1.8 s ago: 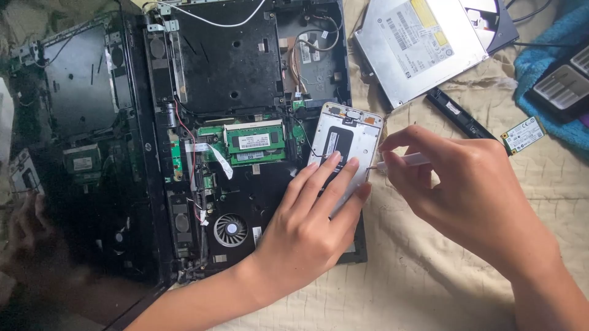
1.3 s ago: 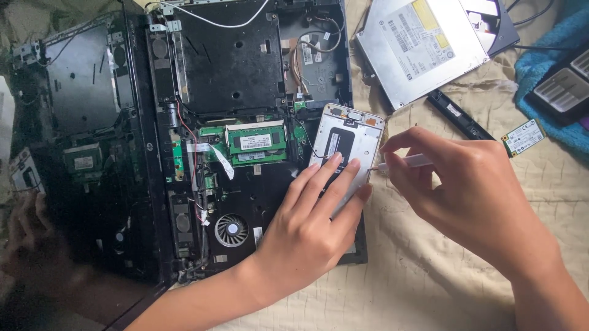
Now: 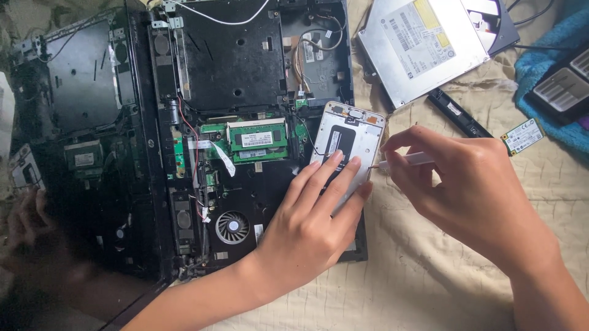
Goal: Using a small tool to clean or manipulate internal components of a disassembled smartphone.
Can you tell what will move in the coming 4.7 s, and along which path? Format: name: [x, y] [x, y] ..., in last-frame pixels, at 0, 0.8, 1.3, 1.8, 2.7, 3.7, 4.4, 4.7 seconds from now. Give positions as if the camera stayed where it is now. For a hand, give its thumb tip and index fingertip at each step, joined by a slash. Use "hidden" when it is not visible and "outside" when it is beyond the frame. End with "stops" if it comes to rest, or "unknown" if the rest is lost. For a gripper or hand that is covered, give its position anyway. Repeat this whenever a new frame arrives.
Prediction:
right hand: [392, 162]/[389, 160] [393, 162]/[390, 164] [389, 165]/[389, 159] [392, 175]/[388, 163] [393, 173]/[389, 163] [387, 162]/[388, 166] [394, 171]/[388, 176] [409, 175]/[391, 184]

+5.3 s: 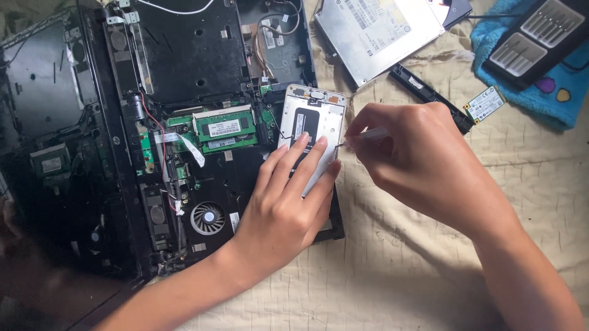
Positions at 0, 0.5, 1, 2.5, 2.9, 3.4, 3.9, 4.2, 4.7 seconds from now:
small white screwdriver: [372, 135] [371, 138] [369, 138] [365, 134] [362, 141] stops
right hand: [357, 144]/[347, 150] [350, 151]/[350, 147] [361, 146]/[353, 144] [350, 147]/[336, 100] [366, 153]/[345, 130] [355, 150]/[345, 131] [357, 149]/[361, 150] [356, 151]/[360, 148] [357, 150]/[368, 152]

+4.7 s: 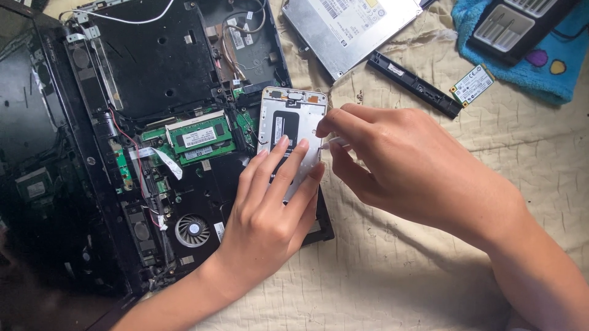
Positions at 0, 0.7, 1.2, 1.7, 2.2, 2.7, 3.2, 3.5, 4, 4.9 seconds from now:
right hand: [335, 149]/[346, 150] [334, 151]/[337, 153] [337, 154]/[323, 143] [338, 153]/[326, 143] [337, 151]/[327, 147] [340, 150]/[329, 149] [338, 154]/[328, 150] [337, 152]/[329, 152] stops

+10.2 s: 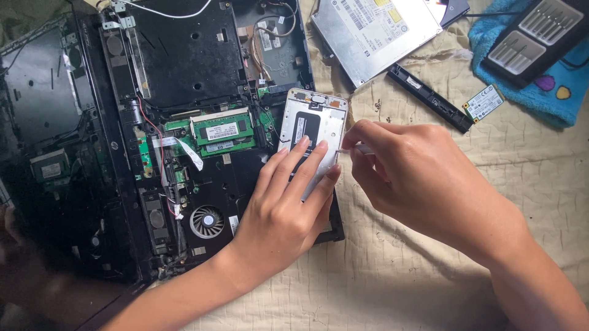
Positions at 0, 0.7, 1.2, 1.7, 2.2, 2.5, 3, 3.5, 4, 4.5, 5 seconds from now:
right hand: [357, 156]/[355, 160] [359, 156]/[352, 158] [357, 153]/[344, 148] [358, 156]/[346, 147] [357, 158]/[351, 145] [358, 161]/[351, 146] [358, 159]/[355, 148] [359, 158]/[360, 155] [359, 156]/[358, 153] [359, 157]/[356, 152] [353, 153]/[348, 148]

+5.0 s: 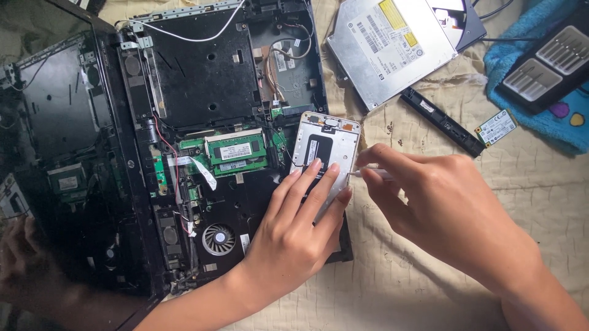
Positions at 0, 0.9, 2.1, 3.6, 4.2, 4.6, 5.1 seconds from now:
small white screwdriver: [379, 174] [382, 173] [380, 172] [441, 117] [437, 121] [399, 183] [370, 216]
left hand: [341, 212]/[347, 192] [340, 213]/[346, 193] [339, 213]/[345, 193] [337, 216]/[348, 175] [338, 215]/[345, 176] [340, 216]/[337, 193] [340, 213]/[333, 205]
right hand: [366, 180]/[360, 174] [369, 176]/[376, 184] [359, 166]/[366, 170] [414, 125]/[410, 106] [407, 134]/[407, 110] [381, 198]/[374, 173] [360, 231]/[341, 201]

